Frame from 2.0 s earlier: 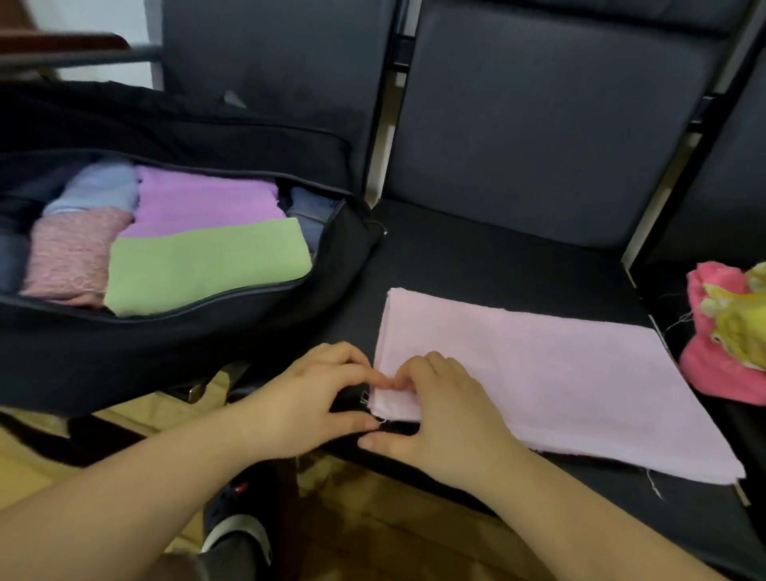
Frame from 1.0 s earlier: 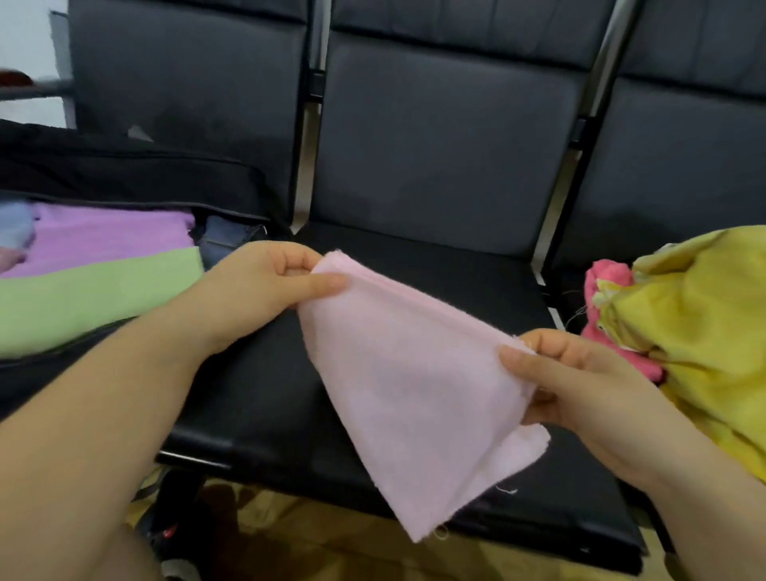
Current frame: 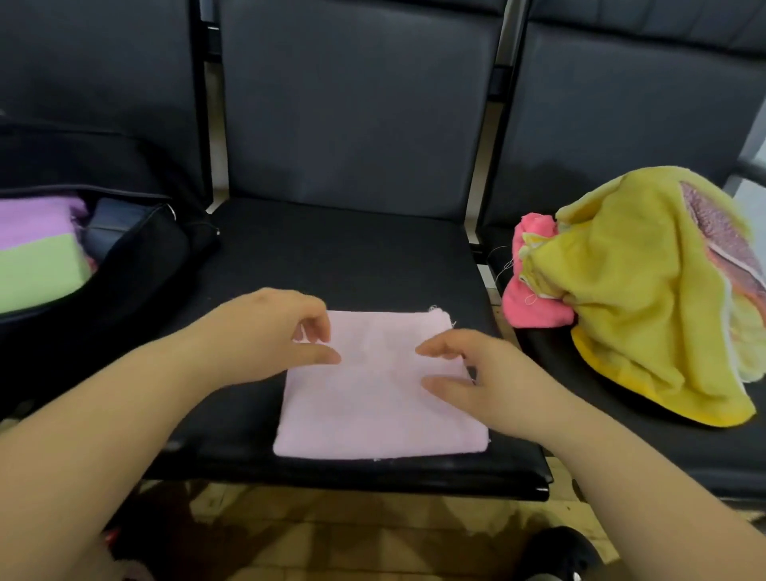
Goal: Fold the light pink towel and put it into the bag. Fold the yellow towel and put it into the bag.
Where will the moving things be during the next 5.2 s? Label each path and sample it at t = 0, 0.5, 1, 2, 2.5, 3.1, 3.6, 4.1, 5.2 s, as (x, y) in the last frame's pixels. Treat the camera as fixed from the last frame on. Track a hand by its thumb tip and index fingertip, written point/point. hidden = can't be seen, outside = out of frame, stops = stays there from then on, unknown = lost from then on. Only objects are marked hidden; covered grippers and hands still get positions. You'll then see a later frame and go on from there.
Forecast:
light pink towel: (377, 386) (363, 390) (359, 342) (355, 377) (156, 315) outside outside outside hidden
left hand: (343, 354)/(329, 336) (298, 441)/(330, 395) (301, 300)/(303, 339) (328, 307)/(303, 312) (193, 248)/(159, 233) outside outside outside (434, 351)/(425, 349)
right hand: (417, 378)/(409, 345) (412, 461)/(404, 370) (427, 326)/(435, 320) (429, 365)/(418, 346) (218, 346)/(244, 316) outside (20, 201)/(65, 180) outside (511, 284)/(530, 254)

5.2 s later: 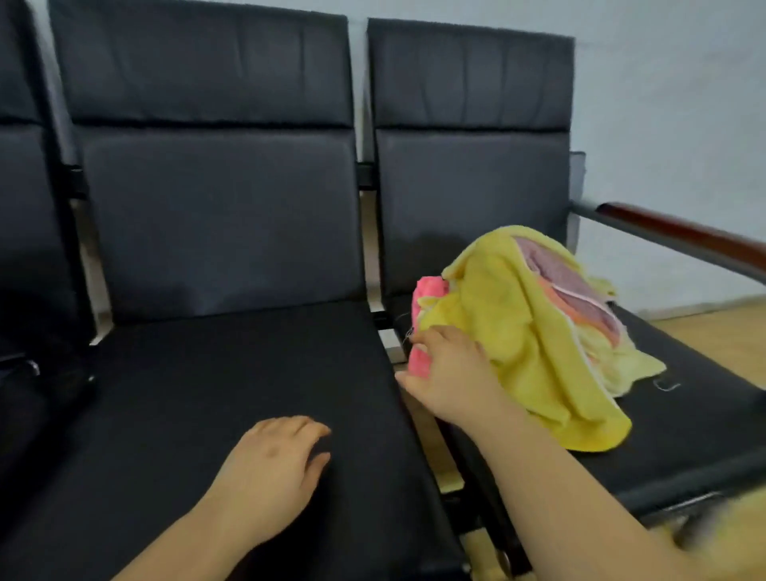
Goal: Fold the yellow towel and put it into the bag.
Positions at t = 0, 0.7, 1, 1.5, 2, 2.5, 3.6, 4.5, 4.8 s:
yellow towel: (521, 329) (470, 395) (451, 320) (413, 379) (423, 396) (401, 389) outside outside outside
left hand: (331, 459)/(328, 454) (490, 284)/(501, 309) (469, 308)/(479, 295) (419, 320)/(434, 322) (451, 296)/(463, 304) (370, 304)/(384, 310) (138, 460)/(154, 422) (198, 577)/(182, 558) outside
right hand: (394, 368)/(408, 332) (496, 320)/(492, 307) (459, 326)/(451, 321) (444, 319)/(448, 301) (474, 293)/(478, 283) (461, 305)/(476, 292) (179, 541)/(178, 520) outside/(243, 558) (305, 540)/(314, 482)

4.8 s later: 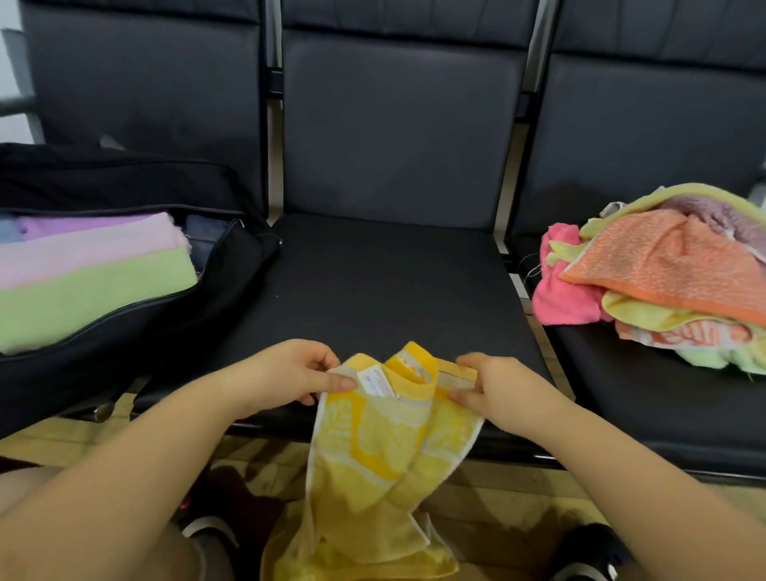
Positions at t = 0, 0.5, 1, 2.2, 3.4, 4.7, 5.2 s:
yellow towel: (381, 461) (384, 477) (418, 460) (404, 345) (411, 320) (424, 425) (415, 431)
left hand: (365, 387)/(345, 384) (257, 394)/(279, 392) (252, 335)/(250, 353) (367, 285)/(335, 260) (344, 274)/(341, 243) (265, 326)/(262, 342) (260, 262)/(253, 304)
right hand: (445, 388)/(450, 356) (524, 412)/(533, 398) (577, 315)/(524, 351) (426, 294)/(447, 269) (462, 301)/(479, 260) (620, 368)/(607, 372) (621, 295)/(607, 317)

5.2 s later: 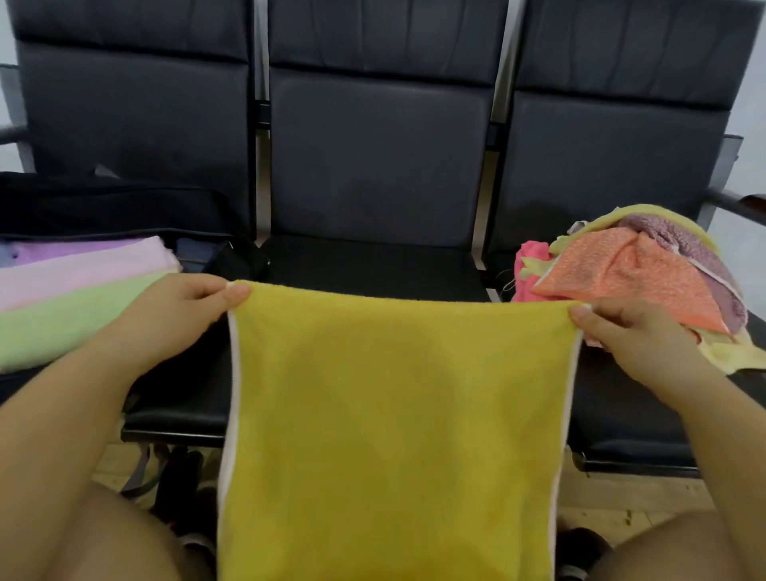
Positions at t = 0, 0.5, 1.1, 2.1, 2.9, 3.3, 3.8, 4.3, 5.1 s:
yellow towel: (395, 431) (402, 364) (393, 329) (391, 329) (392, 330) (390, 333) (385, 320) (410, 265) (394, 347)
left hand: (250, 280)/(244, 319) (330, 288)/(304, 244) (341, 332)/(310, 305) (278, 370)/(256, 386) (267, 370)/(262, 378) (280, 386)/(249, 390) (262, 345)/(266, 340) outside (278, 238)/(288, 233)
right hand: (574, 303)/(563, 323) (471, 293)/(505, 245) (445, 345)/(470, 305) (518, 385)/(522, 390) (520, 380)/(519, 384) (511, 392)/(517, 392) (513, 350)/(506, 340) outside/(756, 5) (511, 245)/(511, 255)

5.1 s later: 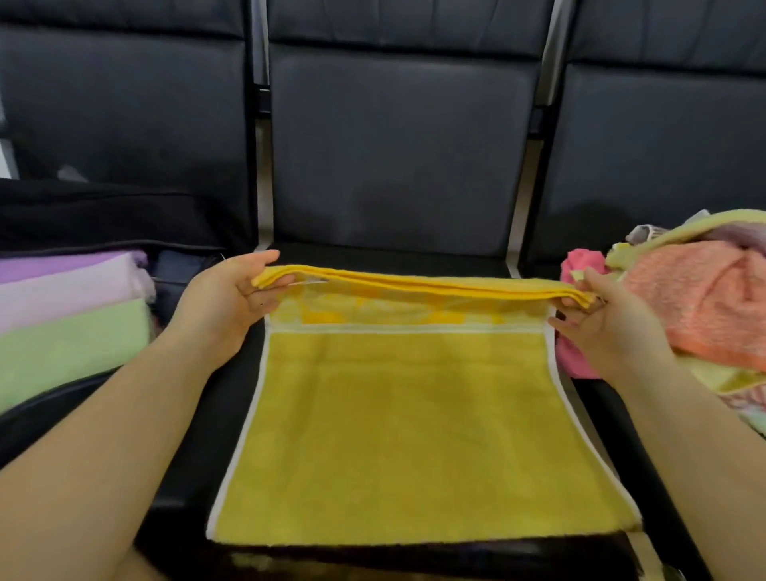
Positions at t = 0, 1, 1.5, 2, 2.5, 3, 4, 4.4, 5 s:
yellow towel: (416, 407) (416, 433) (410, 423) (408, 408) (402, 418) (415, 432) (442, 440) (498, 426) (489, 460)
left hand: (268, 263)/(283, 254) (257, 475)/(271, 466) (394, 417)/(388, 369) (347, 376)/(315, 330) (284, 416)/(279, 409) (250, 469)/(259, 448) (387, 307)/(384, 320) (465, 379)/(442, 392) (446, 390)/(444, 351)
right hand: (574, 271)/(576, 286) (571, 456)/(591, 489) (420, 420)/(419, 377) (466, 371)/(502, 334) (410, 413)/(413, 380) (233, 502)/(262, 441) (537, 485)/(475, 437) (563, 396)/(562, 395) (533, 393)/(548, 350)

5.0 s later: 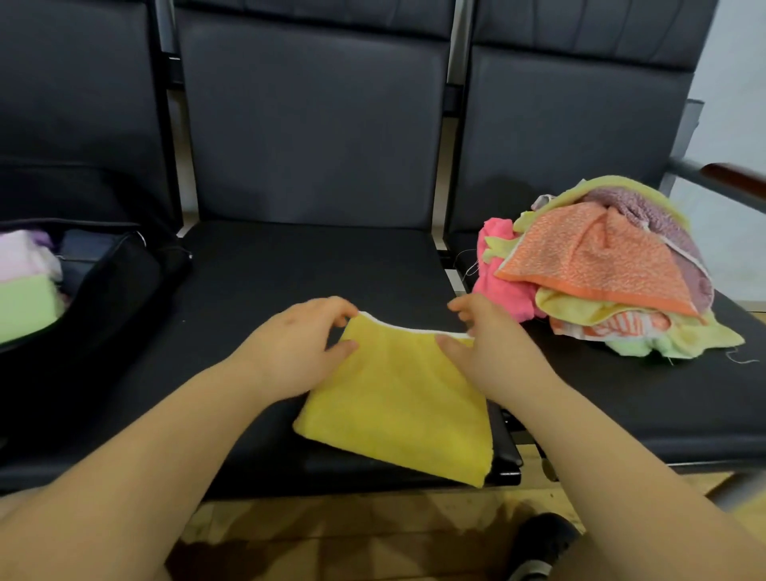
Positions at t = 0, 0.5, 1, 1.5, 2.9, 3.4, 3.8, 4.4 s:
yellow towel: (401, 393) (392, 396) (368, 401) (358, 380) (231, 414) outside outside outside
left hand: (360, 336)/(360, 304) (368, 425)/(378, 369) (316, 428)/(312, 396) (304, 322)/(294, 334) (220, 344)/(187, 325) outside outside outside
right hand: (436, 332)/(450, 296) (393, 411)/(390, 358) (410, 478)/(404, 372) (407, 335)/(420, 344) (217, 423)/(238, 382) outside/(28, 292) outside outside

